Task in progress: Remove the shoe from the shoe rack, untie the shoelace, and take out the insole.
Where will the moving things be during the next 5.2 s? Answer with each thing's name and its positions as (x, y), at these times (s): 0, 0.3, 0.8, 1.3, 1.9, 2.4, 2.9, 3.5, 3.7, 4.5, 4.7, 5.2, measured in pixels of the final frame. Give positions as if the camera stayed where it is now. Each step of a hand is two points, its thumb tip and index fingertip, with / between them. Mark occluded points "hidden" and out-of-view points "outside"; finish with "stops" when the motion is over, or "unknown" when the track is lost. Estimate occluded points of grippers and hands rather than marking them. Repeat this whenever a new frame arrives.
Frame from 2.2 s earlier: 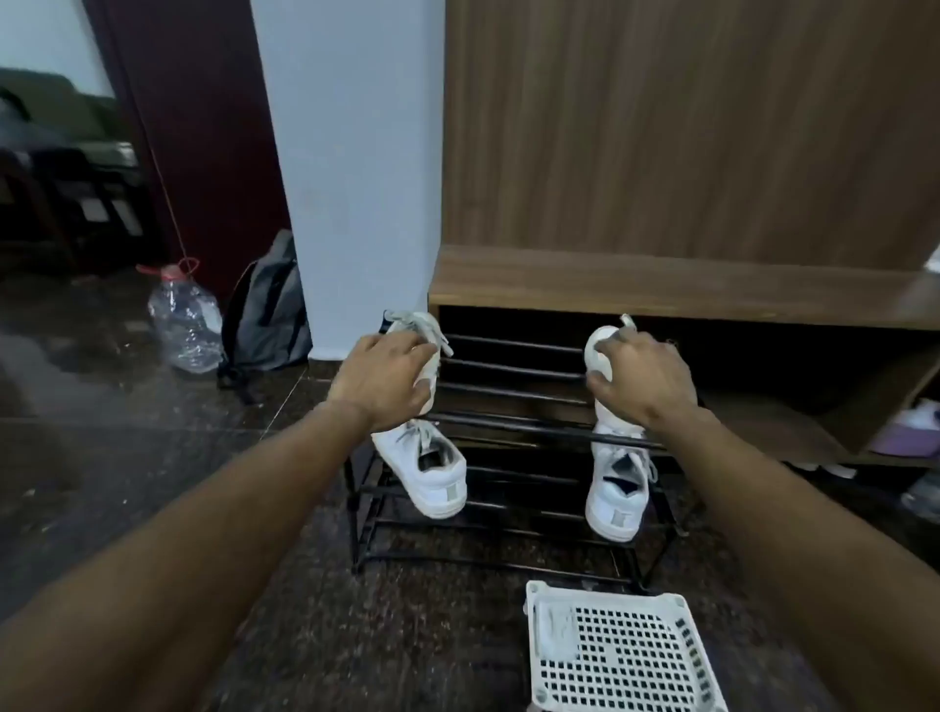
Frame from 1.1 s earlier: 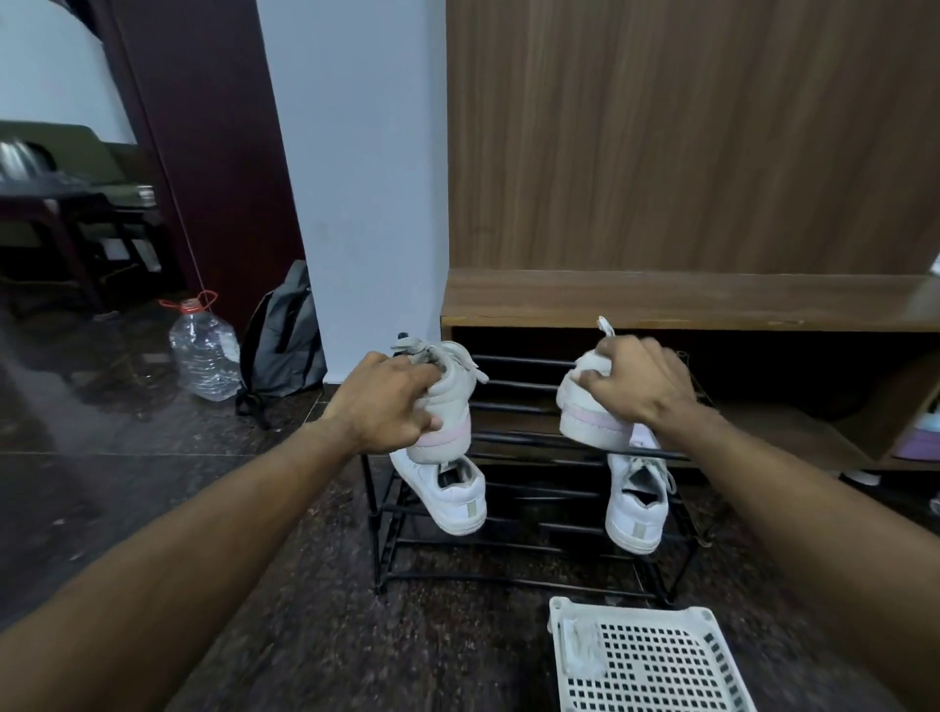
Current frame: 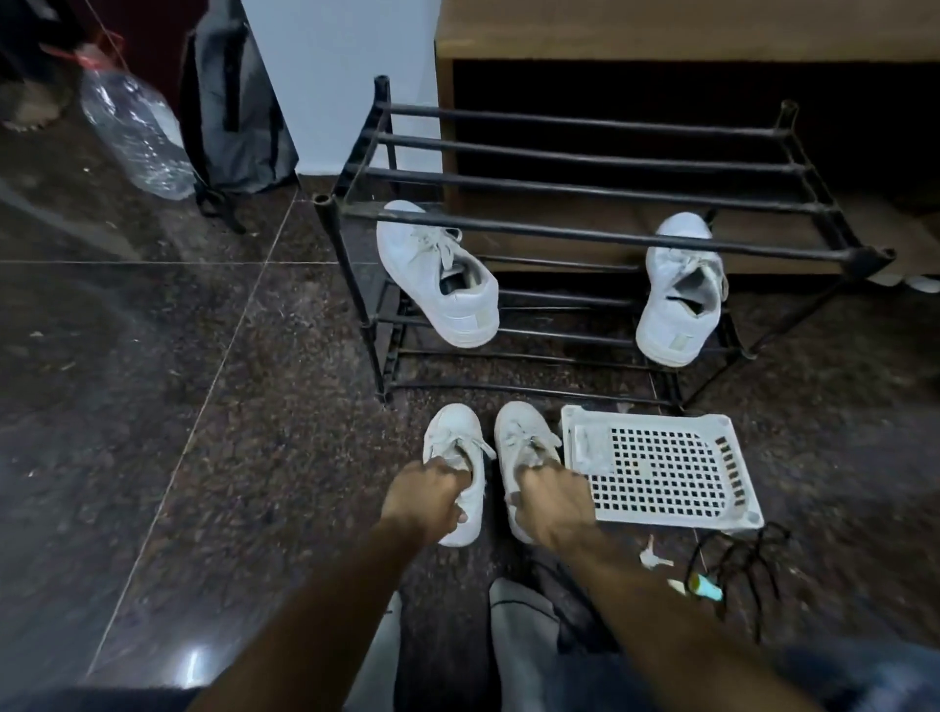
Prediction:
off-white sneaker with pink heel stripe: (455, 467) (472, 445) stops
white lace-up sneaker: (438, 275) (438, 275) (438, 275) (446, 262) (447, 294) (351, 419) (301, 486) (326, 485) (328, 494) (331, 604) stops
white lace-up sneaker: (681, 289) (681, 289) (681, 289) (683, 285) (669, 321) (540, 373) (403, 452) (414, 464) stops
black insole: hidden hidden hidden hidden hidden hidden hidden (358, 516) (356, 523) (371, 651) stops
left hand: (465, 503)/(461, 479) (481, 492)/(482, 478) (481, 480)/(489, 480) (491, 311)/(484, 272) (472, 328)/(459, 305) (368, 392)/(357, 382) (344, 504)/(345, 472) (370, 562)/(370, 523) (371, 576)/(365, 532) (325, 638)/(325, 674) (350, 601)/(343, 632) (358, 586)/(344, 599)
right hand: (510, 492)/(524, 479) (516, 486)/(524, 478) (518, 442)/(535, 445) (655, 322)/(676, 301) (651, 332)/(662, 313) (524, 359)/(531, 351) (387, 482)/(397, 455) (420, 560)/(407, 530) (429, 563)/(411, 533) (381, 645)/(397, 631) (384, 641)/(395, 625) (408, 627)/(401, 617)

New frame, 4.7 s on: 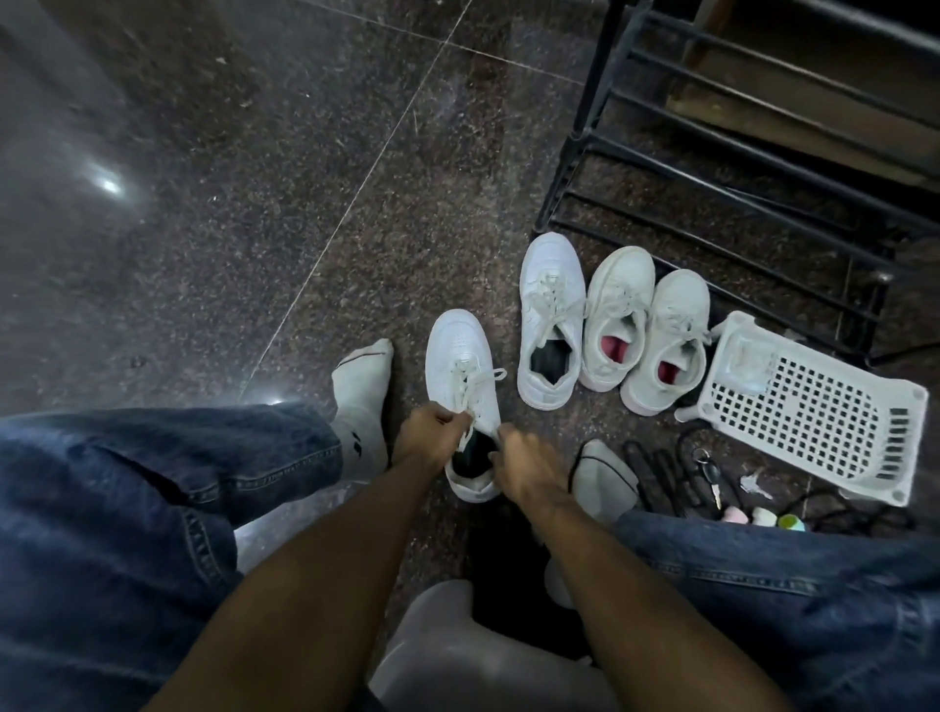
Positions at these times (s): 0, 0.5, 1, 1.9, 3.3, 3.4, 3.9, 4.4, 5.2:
black insole: (473, 454) (475, 454) (478, 462) (478, 462) (473, 435) (474, 431) (475, 437) (475, 436) (498, 461)
left hand: (473, 408)/(460, 429) (479, 399)/(459, 404) (428, 209)/(430, 227) (447, 440)/(436, 436) (462, 438)/(448, 449) (461, 438)/(447, 449) (461, 435)/(449, 448) (464, 433)/(450, 447) (481, 446)/(464, 463)
right hand: (492, 450)/(502, 442) (516, 448)/(508, 438) (518, 464)/(512, 449) (522, 439)/(522, 437) (459, 441)/(481, 450) (460, 443)/(479, 447) (468, 446)/(480, 452) (470, 438)/(488, 440) (499, 441)/(498, 434)

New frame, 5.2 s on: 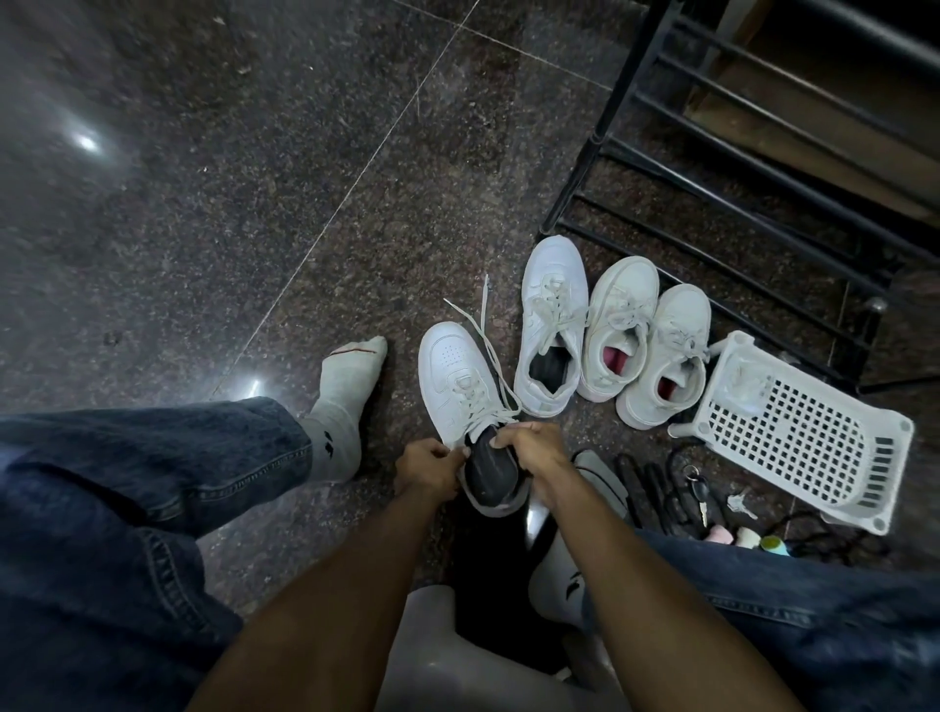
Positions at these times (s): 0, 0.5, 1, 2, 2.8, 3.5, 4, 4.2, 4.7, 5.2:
white lace-up sneaker: (467, 411) (469, 366) (446, 295) (436, 279) stops
white lace-up sneaker: (551, 324) (551, 324) (551, 324) (542, 370) (543, 383) stops
black insole: (492, 468) (548, 456) (548, 443) (485, 437) stops
black insole: (549, 367) (549, 367) (549, 367) (539, 422) (539, 430) stops
left hand: (473, 450)/(454, 466) (452, 399)/(446, 406) (416, 290)/(405, 291) (520, 360)/(515, 363) (527, 315)/(527, 311) (503, 402)/(500, 394) (543, 384)/(552, 370) (561, 377)/(571, 363) (571, 288)/(578, 258) (505, 396)/(499, 382)
right hand: (493, 447)/(493, 440) (575, 438)/(564, 435) (577, 452)/(585, 445) (528, 458)/(531, 453) (534, 438)/(537, 450) (587, 412)/(585, 402) (567, 413)/(567, 403) (566, 411)/(571, 401) (557, 406)/(571, 401) (588, 411)/(583, 405)

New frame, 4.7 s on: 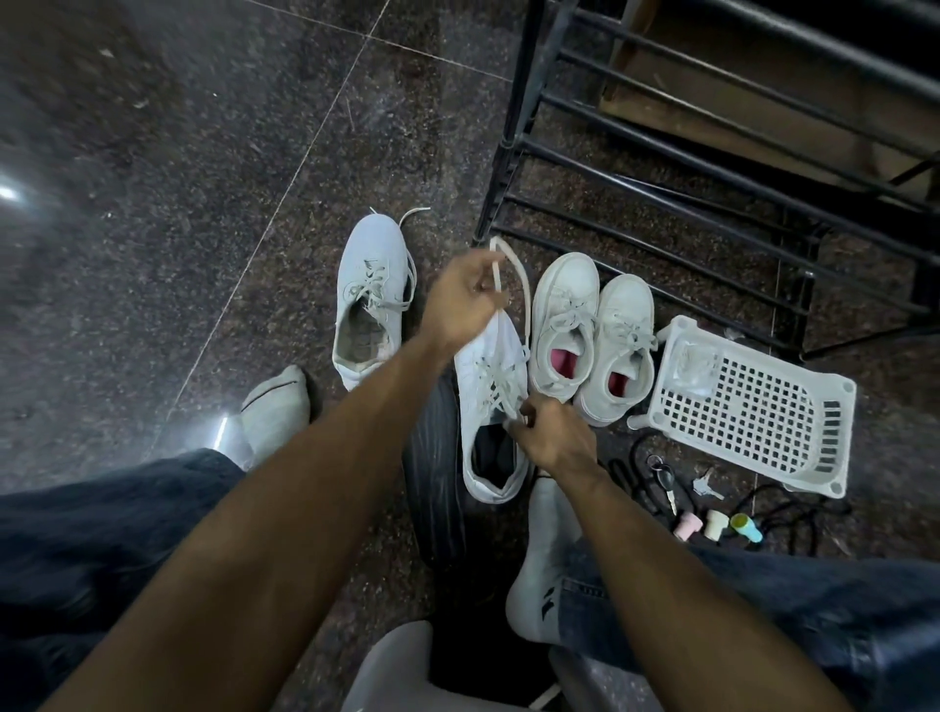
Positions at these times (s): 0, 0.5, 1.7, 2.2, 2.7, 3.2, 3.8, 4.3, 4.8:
black insole: (493, 454) (493, 454) (493, 454) (489, 444) (494, 433) (502, 446) (511, 449) (521, 444) (536, 377)
left hand: (501, 299)/(505, 268) (454, 417)/(446, 403) (490, 390)/(477, 398) (492, 396)/(485, 405) (489, 394)/(491, 397) (494, 398)/(493, 398) (497, 434)/(506, 400) (486, 426)/(502, 389) (451, 372)/(464, 379)
right hand: (508, 419)/(523, 411) (541, 420)/(536, 413) (503, 439)/(498, 438) (484, 419)/(492, 432) (496, 447)/(511, 430) (512, 426)/(506, 418) (523, 425)/(527, 426) (547, 440)/(558, 431) (592, 384)/(585, 374)

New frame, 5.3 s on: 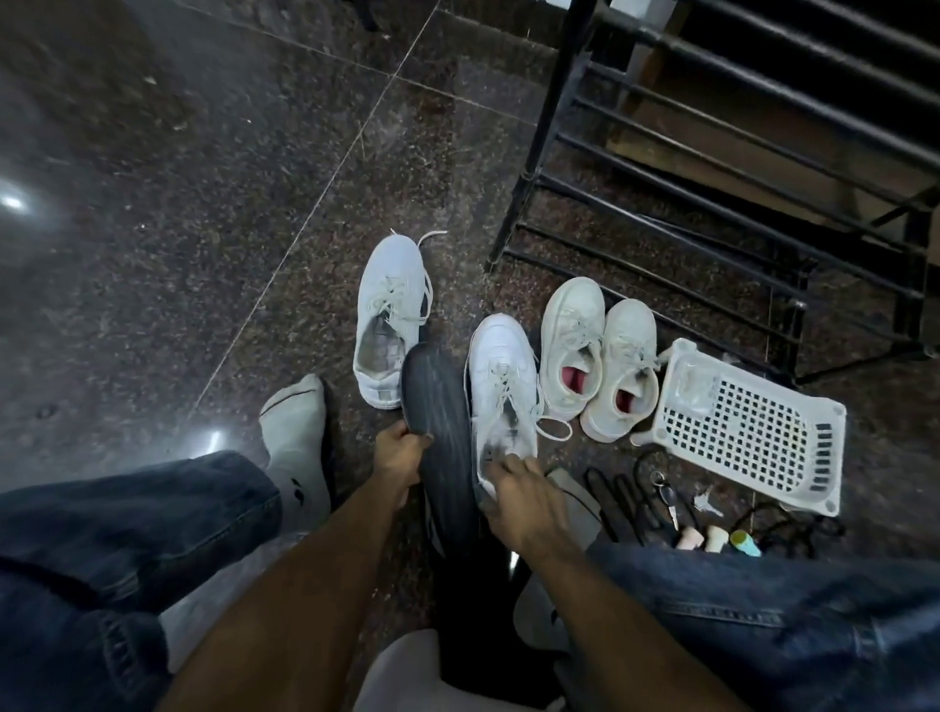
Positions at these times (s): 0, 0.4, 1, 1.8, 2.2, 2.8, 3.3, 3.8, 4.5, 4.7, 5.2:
off-white sneaker with pink heel stripe: (571, 345) (571, 345) (571, 345) (571, 345) (571, 345) (591, 333) (597, 329) (606, 328) stops
white lace-up sneaker: (504, 402) (510, 343) stops
black insole: (435, 523) (432, 503) (427, 475) (392, 507) (437, 475) stops
black insole: (441, 440) (448, 450) (479, 480) (460, 493) (467, 507) stops
left hand: (430, 438)/(432, 426) (437, 444)/(439, 429) (426, 461)/(403, 466) (383, 497)/(357, 497) (474, 413)/(482, 407) (571, 314)/(561, 324) (587, 331)/(583, 338) (598, 272)/(600, 274) (550, 347)/(551, 336) (556, 352)/(557, 336) (581, 325)/(582, 328)
right hand: (485, 498)/(486, 459) (508, 412)/(514, 394) (502, 486)/(512, 494) (484, 505)/(482, 474) (608, 383)/(612, 375) (596, 357)/(603, 355) (588, 355)/(595, 354) (587, 354)/(597, 360) (624, 354)/(624, 344) (620, 354)/(619, 344) (608, 358)/(613, 355)

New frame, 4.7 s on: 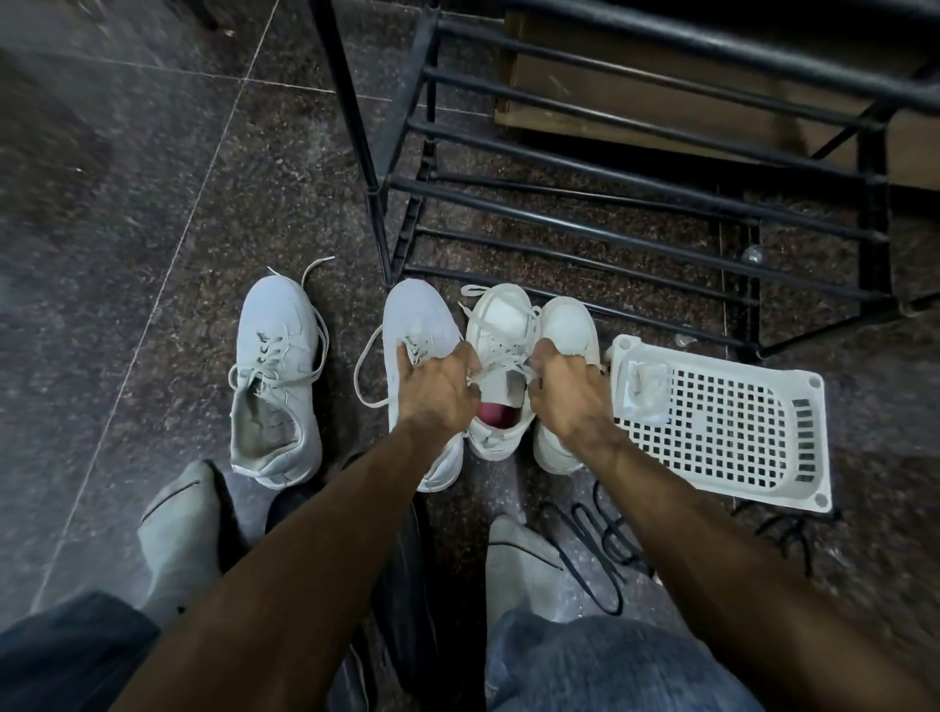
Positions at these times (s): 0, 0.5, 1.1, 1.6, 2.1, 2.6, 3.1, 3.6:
left hand: (471, 383)/(471, 363) (494, 346)/(495, 349) (471, 388)/(463, 368) (497, 401)/(492, 384) (503, 375)/(505, 379) (509, 371)/(505, 371) (512, 379)/(514, 371) (510, 380)/(510, 368)
right hand: (545, 373)/(542, 360) (532, 380)/(539, 373) (551, 389)/(550, 370) (541, 392)/(538, 380) (529, 389)/(536, 382) (508, 401)/(513, 399) (494, 412)/(500, 403) (493, 403)/(510, 388)

